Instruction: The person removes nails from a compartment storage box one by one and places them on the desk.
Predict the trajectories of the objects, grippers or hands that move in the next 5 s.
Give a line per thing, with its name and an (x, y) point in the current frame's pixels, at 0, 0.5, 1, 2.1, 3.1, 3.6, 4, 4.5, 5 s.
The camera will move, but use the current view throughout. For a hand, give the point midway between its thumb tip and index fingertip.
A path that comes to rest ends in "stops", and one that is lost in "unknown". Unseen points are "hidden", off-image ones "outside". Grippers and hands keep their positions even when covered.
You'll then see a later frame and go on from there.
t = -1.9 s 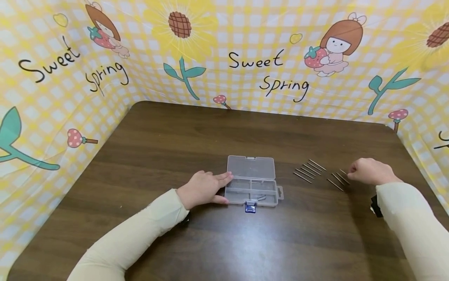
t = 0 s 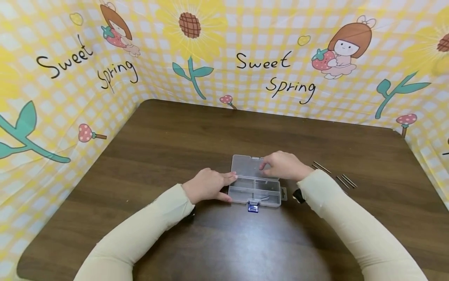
long silver nail: hidden hidden hidden hidden (277, 176) (305, 174) (329, 173) (355, 171) (355, 176)
right hand: (254, 171) (241, 181) (239, 184) (242, 183) (276, 177) (316, 181) unknown

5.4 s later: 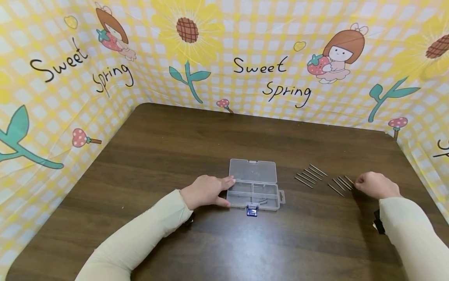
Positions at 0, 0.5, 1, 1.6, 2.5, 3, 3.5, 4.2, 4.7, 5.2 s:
long silver nail: hidden hidden hidden hidden hidden hidden hidden hidden (295, 184) (328, 182)
right hand: (348, 186) (350, 184) (332, 175) (287, 175) (238, 189) (237, 190) (240, 186) (251, 186) (294, 185) (327, 185)

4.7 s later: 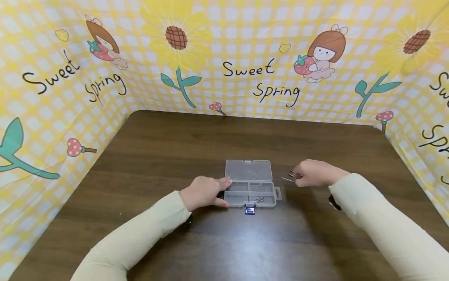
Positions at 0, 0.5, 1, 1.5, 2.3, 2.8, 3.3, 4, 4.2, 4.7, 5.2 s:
long silver nail: (288, 180) (320, 176) (326, 175) (322, 181) (321, 184) stops
right hand: (288, 182) (319, 180) (324, 180) (319, 186) (319, 190) (314, 185) (277, 181) (257, 198) stops

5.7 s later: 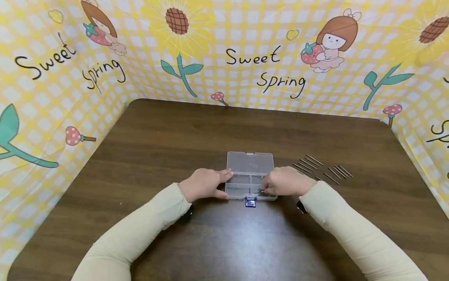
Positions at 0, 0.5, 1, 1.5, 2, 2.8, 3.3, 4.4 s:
short thin nail: (260, 190) (301, 183) (344, 181) (341, 189) stops
right hand: (260, 190) (296, 183) (337, 182) (334, 190) (334, 193) unknown

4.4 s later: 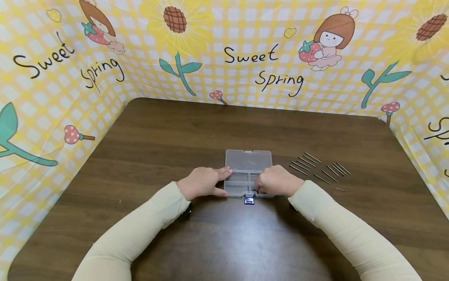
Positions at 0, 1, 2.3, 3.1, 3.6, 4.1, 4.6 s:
right hand: (255, 190) (258, 188) (263, 180) (343, 184) (339, 188) stops

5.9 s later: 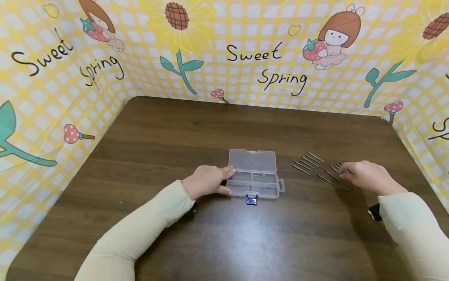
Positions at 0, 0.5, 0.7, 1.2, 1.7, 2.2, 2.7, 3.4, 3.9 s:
short thin nail: (269, 188) (269, 188) (269, 188) hidden hidden hidden hidden (290, 180) (341, 177)
right hand: (329, 175) (285, 176) (269, 182) (271, 189) (268, 184) (263, 183) (265, 184) (289, 183) (335, 179)

